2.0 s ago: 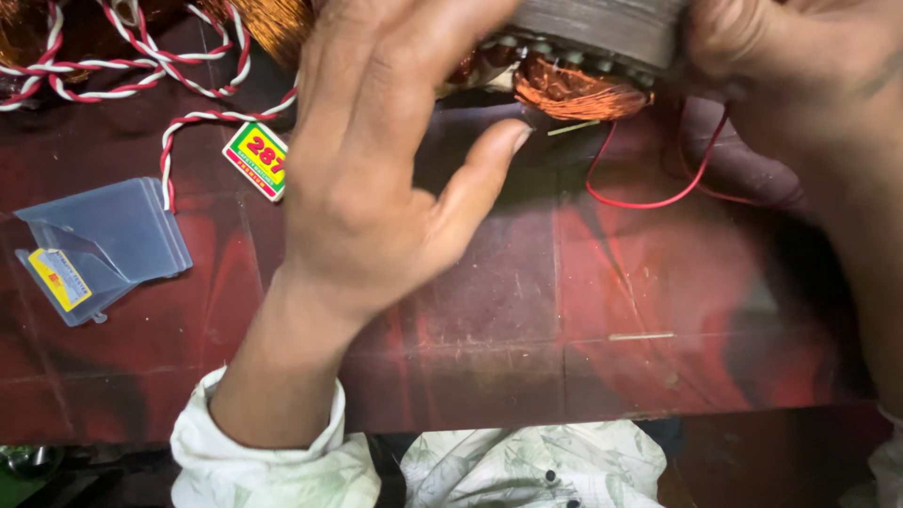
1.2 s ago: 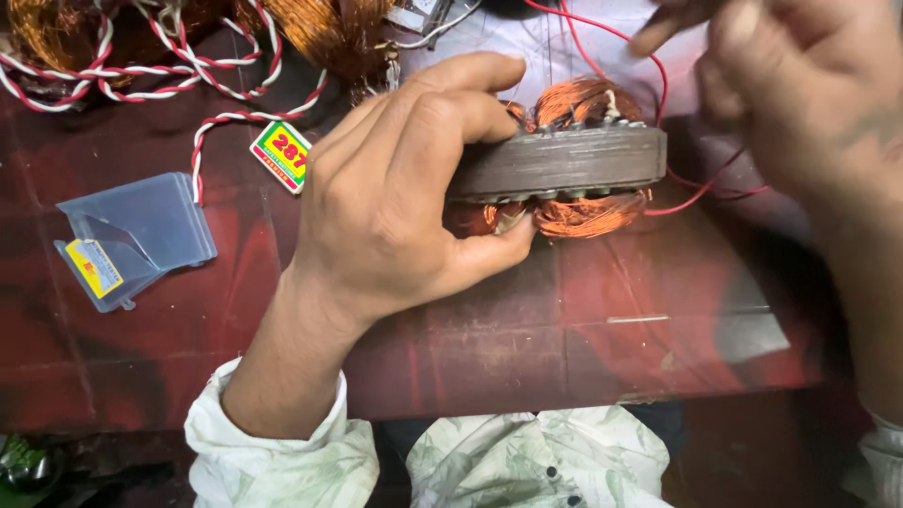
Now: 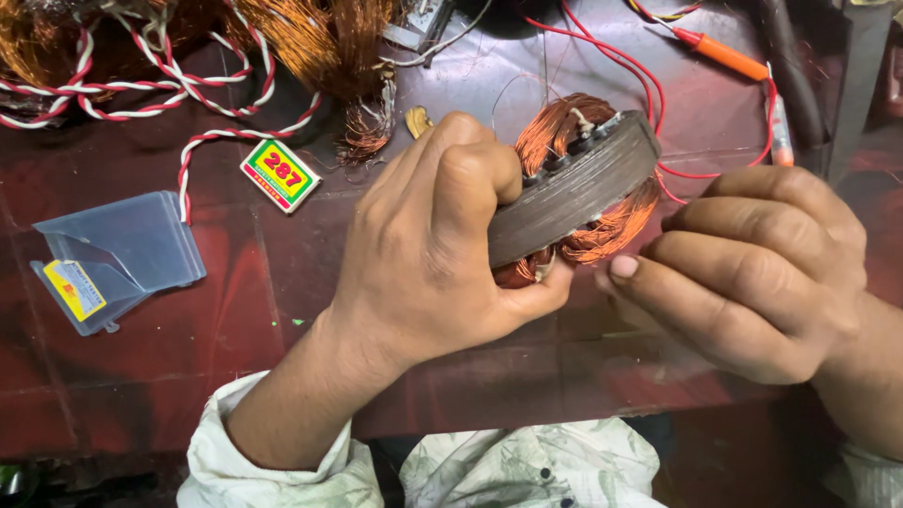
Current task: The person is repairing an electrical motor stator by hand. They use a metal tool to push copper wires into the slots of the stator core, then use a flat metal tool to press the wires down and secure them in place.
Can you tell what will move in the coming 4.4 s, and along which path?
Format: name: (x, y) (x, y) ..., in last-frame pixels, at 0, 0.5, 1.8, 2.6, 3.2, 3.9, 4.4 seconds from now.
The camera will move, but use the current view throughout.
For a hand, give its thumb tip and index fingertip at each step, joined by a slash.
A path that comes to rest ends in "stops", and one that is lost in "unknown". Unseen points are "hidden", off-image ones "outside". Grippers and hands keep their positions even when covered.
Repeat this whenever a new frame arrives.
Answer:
motor stator with copper windings: (567, 190) (563, 192) (565, 210) (556, 193) (560, 192) (550, 183) (555, 184)
left hand: (557, 247)/(494, 185) (561, 245)/(490, 186) (600, 285)/(513, 208) (550, 259)/(527, 130) (551, 262)/(531, 133) (543, 247)/(488, 114) (554, 243)/(503, 118)
right hand: (613, 268)/(632, 254) (602, 292)/(649, 277) (616, 317)/(649, 289) (599, 250)/(623, 203) (640, 263)/(629, 236) (604, 215)/(604, 222) (586, 257)/(620, 206)

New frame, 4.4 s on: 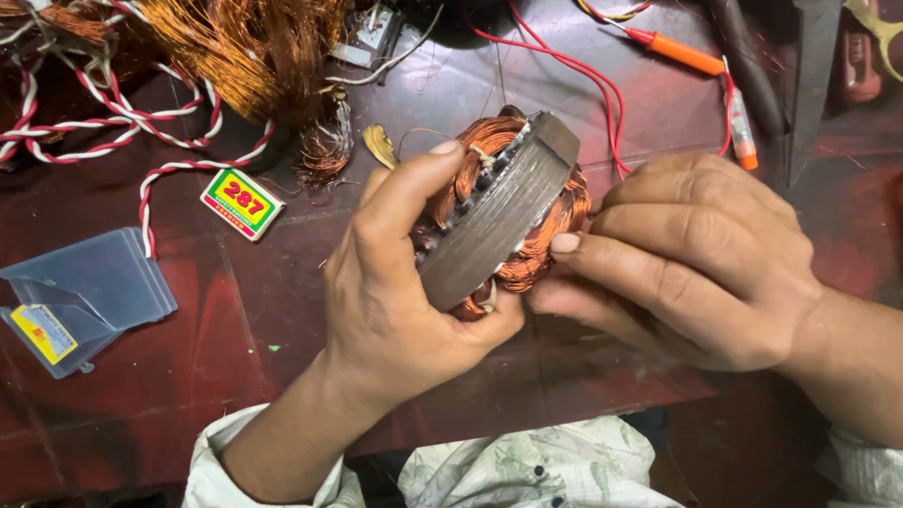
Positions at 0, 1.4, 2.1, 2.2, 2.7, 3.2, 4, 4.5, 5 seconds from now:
motor stator with copper windings: (501, 214) (508, 223) (510, 224) (513, 224) (519, 219) (515, 224) (506, 221) (514, 225) (518, 226)
left hand: (512, 267)/(432, 161) (528, 266)/(458, 197) (520, 264)/(462, 205) (523, 264)/(464, 209) (542, 260)/(480, 211) (540, 264)/(468, 204) (530, 262)/(438, 184) (534, 275)/(460, 203) (544, 273)/(464, 208)
right hand: (542, 284)/(566, 236) (597, 242)/(597, 212) (558, 262)/(588, 226) (557, 263)/(588, 232) (563, 257)/(601, 237) (565, 298)/(595, 288) (565, 273)/(592, 245) (596, 301)/(612, 283) (569, 300)/(605, 252)

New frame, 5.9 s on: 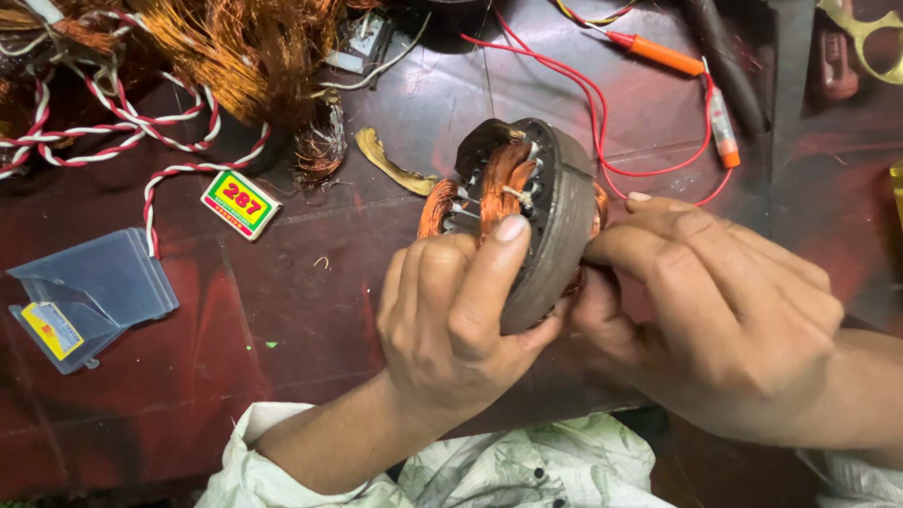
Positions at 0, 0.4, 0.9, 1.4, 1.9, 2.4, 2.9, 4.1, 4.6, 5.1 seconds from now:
motor stator with copper windings: (525, 223) (520, 226) (514, 225) (517, 222) (497, 215) (490, 213) (504, 212) (502, 214) (503, 214) (507, 220)
left hand: (561, 270)/(504, 232) (549, 271)/(473, 217) (540, 261)/(468, 209) (533, 272)/(462, 202) (530, 256)/(420, 189) (505, 256)/(477, 240) (531, 237)/(516, 263) (537, 240)/(490, 279) (541, 254)/(529, 260) (542, 260)/(548, 256)
right hand: (591, 246)/(612, 232) (603, 253)/(620, 229) (588, 266)/(617, 250) (617, 226)/(644, 212) (574, 232)/(608, 189) (571, 238)/(596, 195) (572, 221)/(607, 202) (578, 284)/(587, 258) (561, 254)/(584, 228) (599, 270)/(622, 248)

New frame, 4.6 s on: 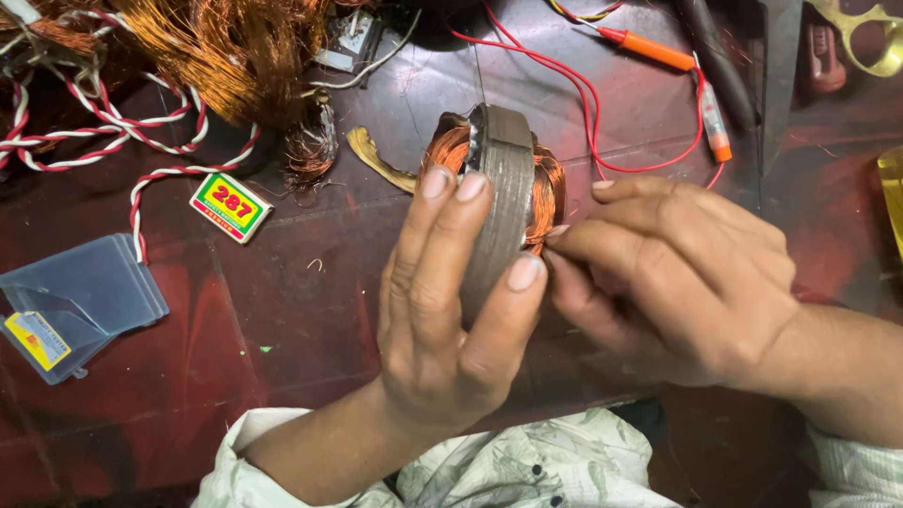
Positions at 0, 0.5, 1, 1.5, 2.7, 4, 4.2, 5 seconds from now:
left hand: (531, 249)/(517, 253) (532, 255)/(537, 249) (535, 244)/(532, 234) (529, 245)/(542, 238) (479, 250)/(471, 220) (536, 265)/(471, 204) (538, 260)/(463, 193) (496, 257)/(446, 189)
right hand: (550, 248)/(572, 221) (588, 263)/(610, 241) (556, 255)/(575, 226) (571, 277)/(584, 252) (562, 198)/(592, 181) (532, 239)/(559, 186) (527, 230)/(566, 183) (535, 244)/(549, 244)

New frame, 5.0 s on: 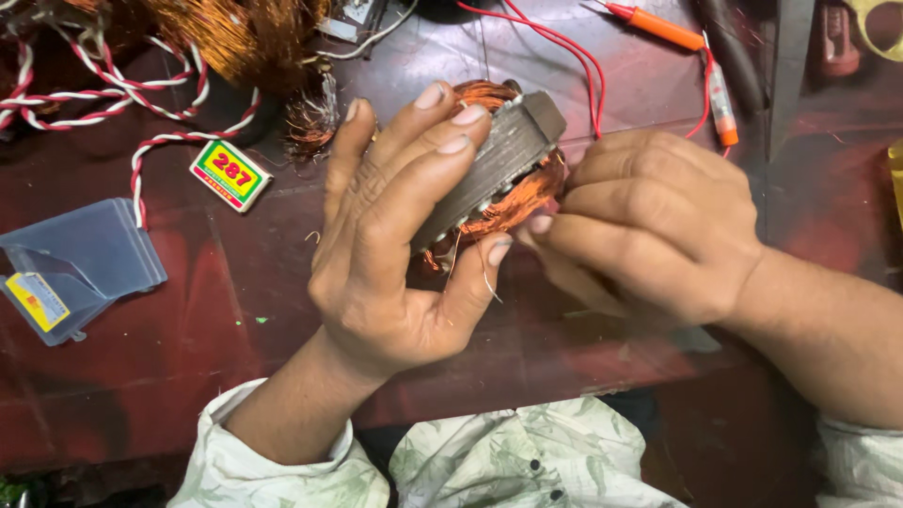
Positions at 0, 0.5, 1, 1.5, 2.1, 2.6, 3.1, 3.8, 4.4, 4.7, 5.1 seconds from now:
motor stator with copper windings: (483, 172) (475, 172) (474, 190) (470, 183) (449, 172) (446, 167) (461, 197) (452, 200) (431, 174) stops
left hand: (496, 223)/(449, 147) (484, 225)/(408, 161) (518, 240)/(433, 182) (536, 229)/(419, 120) (489, 229)/(377, 108) (490, 227)/(391, 104) (497, 232)/(396, 124) (459, 252)/(397, 145) (436, 237)/(370, 126) (422, 231)/(367, 124) (418, 234)/(371, 130)
right hand: (537, 216)/(550, 212) (679, 187)/(714, 163) (538, 279)/(554, 188) (542, 228)/(529, 210) (528, 251)/(550, 182) (513, 245)/(524, 193) (521, 236)/(516, 221) (520, 242)/(519, 214) (511, 255)/(505, 200) (506, 236)/(484, 189) (506, 231)/(487, 192)

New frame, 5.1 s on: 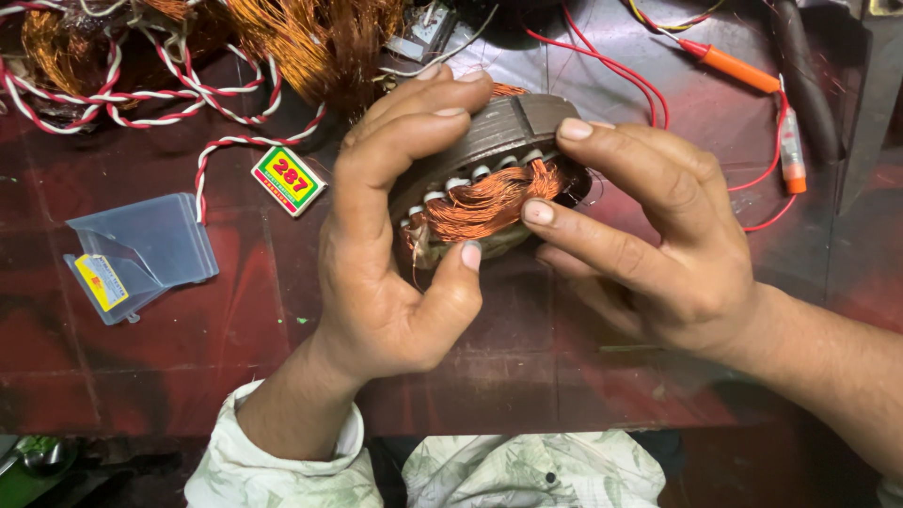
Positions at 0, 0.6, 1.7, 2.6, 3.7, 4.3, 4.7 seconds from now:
motor stator with copper windings: (483, 176) (524, 199) (535, 194) (555, 149) (547, 181) (543, 174) (541, 174)
left hand: (467, 240)/(439, 137) (499, 260)/(531, 205) (459, 294)/(453, 267) (521, 190)/(559, 159) (513, 192)/(551, 188) (497, 184)/(526, 167) (484, 168)/(514, 148)
right hand: (548, 245)/(537, 205) (537, 211)/(584, 88) (539, 193)/(601, 50) (594, 201)/(639, 60) (568, 270)/(589, 185) (579, 263)/(576, 190) (582, 267)/(568, 192)

